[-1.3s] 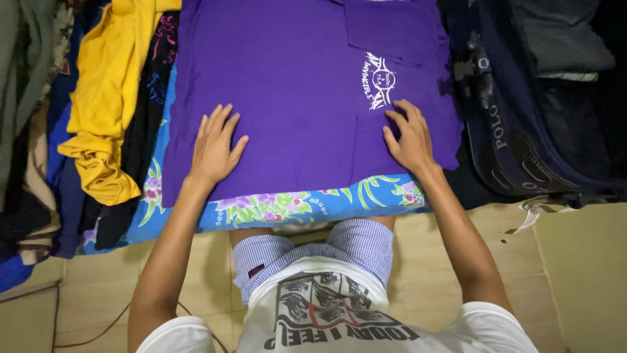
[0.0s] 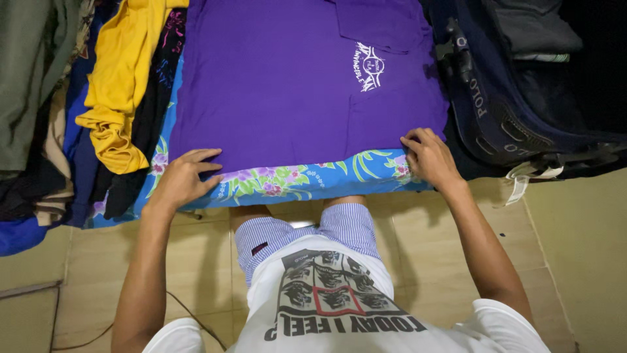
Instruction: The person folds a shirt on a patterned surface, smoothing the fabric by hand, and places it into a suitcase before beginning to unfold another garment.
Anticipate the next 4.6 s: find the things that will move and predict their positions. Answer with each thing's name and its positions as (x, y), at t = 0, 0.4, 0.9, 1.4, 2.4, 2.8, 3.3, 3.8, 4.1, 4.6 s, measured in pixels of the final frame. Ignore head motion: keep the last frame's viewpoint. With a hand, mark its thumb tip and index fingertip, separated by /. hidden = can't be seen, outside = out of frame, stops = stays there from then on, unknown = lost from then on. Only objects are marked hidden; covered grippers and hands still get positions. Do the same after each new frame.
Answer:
left hand: (217, 180)/(219, 167) (219, 170)/(218, 164) (203, 140)/(201, 137) (198, 80)/(197, 76) (239, 102)/(232, 81) (237, 113)/(221, 82) (223, 129)/(214, 101) (197, 126)/(200, 120) (199, 124)/(199, 119) (195, 131)/(194, 128)
right hand: (410, 153)/(403, 141) (411, 146)/(405, 140) (413, 131)/(414, 125) (416, 88)/(419, 82) (379, 105)/(381, 87) (391, 116)/(413, 83) (408, 124)/(419, 91) (412, 118)/(407, 109) (413, 114)/(412, 111) (421, 121)/(418, 104)

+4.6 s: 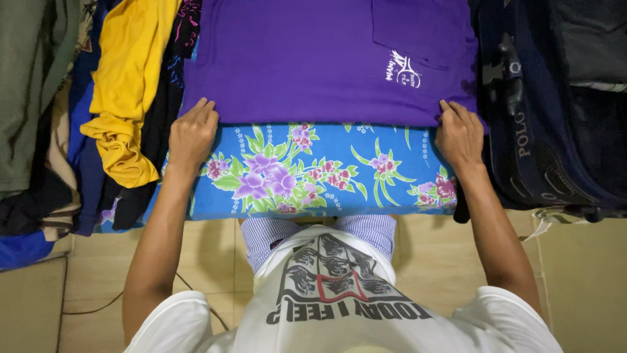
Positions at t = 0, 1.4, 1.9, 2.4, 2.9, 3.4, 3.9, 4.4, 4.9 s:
left hand: (211, 119)/(211, 116) (249, 103)/(242, 81) (257, 110)/(239, 74) (257, 111)/(239, 77) (384, 120)/(380, 82) (358, 123)/(352, 87) (243, 116)/(226, 83) (236, 118)/(215, 84) (237, 117)/(215, 83)
right hand: (445, 121)/(443, 103) (352, 112)/(354, 96) (362, 127)/(375, 89) (428, 119)/(456, 83) (428, 124)/(459, 87) (429, 126)/(459, 88) (415, 117)/(444, 80) (252, 133)/(252, 94) (320, 126)/(330, 87)

